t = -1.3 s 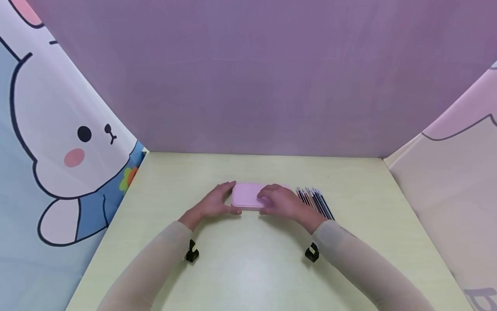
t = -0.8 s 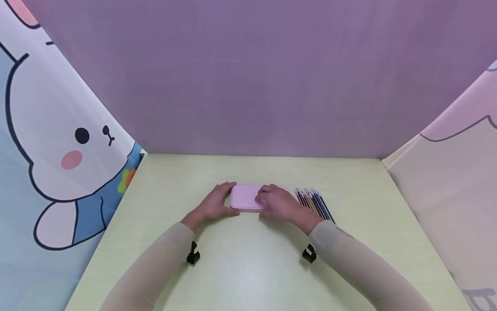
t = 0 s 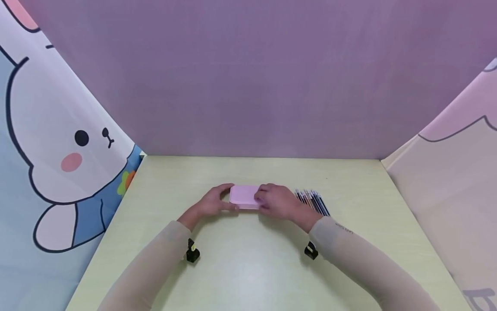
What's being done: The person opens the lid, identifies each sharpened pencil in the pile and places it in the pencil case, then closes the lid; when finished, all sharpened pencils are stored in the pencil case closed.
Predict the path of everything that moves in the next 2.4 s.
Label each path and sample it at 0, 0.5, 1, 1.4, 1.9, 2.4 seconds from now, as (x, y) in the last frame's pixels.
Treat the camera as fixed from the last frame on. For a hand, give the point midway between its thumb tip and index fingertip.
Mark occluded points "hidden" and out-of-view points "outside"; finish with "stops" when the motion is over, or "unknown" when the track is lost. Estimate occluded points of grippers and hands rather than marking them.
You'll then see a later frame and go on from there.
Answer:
right hand: (257, 204) (257, 204) (256, 203) (257, 204) (266, 201) (277, 194)

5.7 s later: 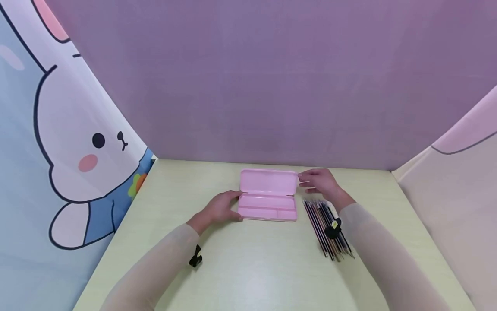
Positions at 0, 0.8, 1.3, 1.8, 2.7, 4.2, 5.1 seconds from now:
dark pencil: hidden (340, 235) (340, 235) (339, 234) (342, 227) (273, 194) (269, 205)
right hand: (298, 176) (333, 209) (334, 221) (332, 223) (336, 220) (266, 191) (260, 204)

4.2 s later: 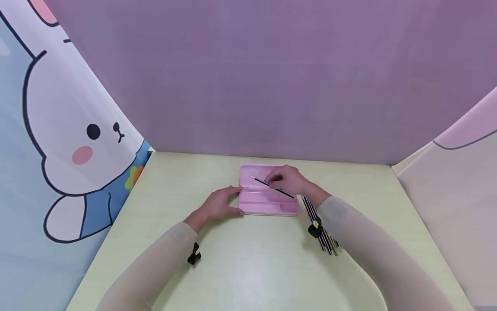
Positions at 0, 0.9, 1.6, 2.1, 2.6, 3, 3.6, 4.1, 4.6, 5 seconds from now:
dark pencil: (273, 187) (269, 198) (267, 201) hidden hidden hidden hidden hidden hidden hidden
right hand: (266, 184) (260, 197) (258, 201) (263, 200) (294, 194) (326, 199) (334, 209) stops

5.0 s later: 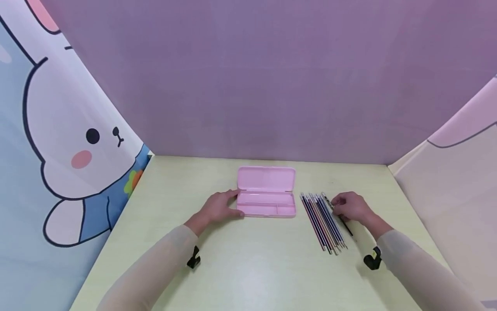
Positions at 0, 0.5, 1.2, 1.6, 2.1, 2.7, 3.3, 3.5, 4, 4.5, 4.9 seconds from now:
black pencil with white markings: (339, 215) (322, 200) (270, 191) (263, 198) (265, 204) stops
right hand: (331, 208) (312, 193) (264, 190) (256, 197) (257, 202) (258, 203) (272, 193) (283, 190) (313, 193) (326, 204) (326, 210)

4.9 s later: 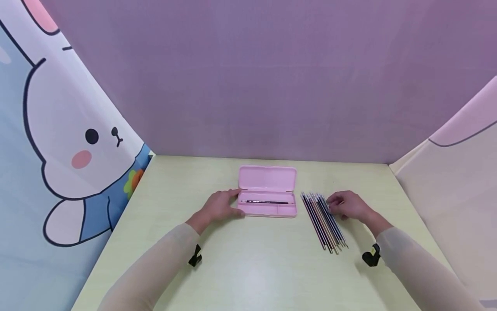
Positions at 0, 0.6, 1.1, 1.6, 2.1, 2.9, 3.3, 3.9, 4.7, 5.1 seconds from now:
light blue pencil: (335, 221) (335, 218) (335, 223) (336, 217) (322, 202) (273, 181) (267, 189) (264, 196) (264, 199) (265, 200)
right hand: (327, 207) (327, 206) (327, 210) (327, 202) (313, 190) (265, 176) (258, 184) (254, 196) (255, 198) (258, 196)

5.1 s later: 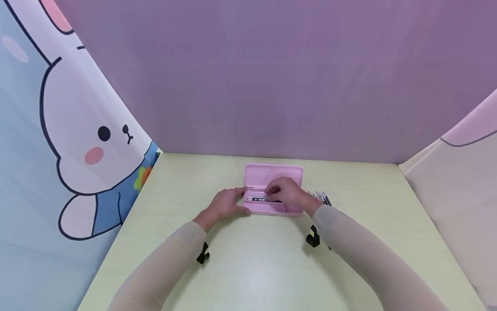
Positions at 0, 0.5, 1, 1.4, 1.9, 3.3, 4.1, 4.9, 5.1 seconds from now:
dark blue pencil: hidden hidden (339, 225) (339, 225) (339, 225) (341, 220) (308, 195) (274, 192) (273, 195)
right hand: (265, 196) (283, 192) (319, 194) (331, 203) (332, 210) (332, 210) (300, 190) (265, 189) (265, 193)

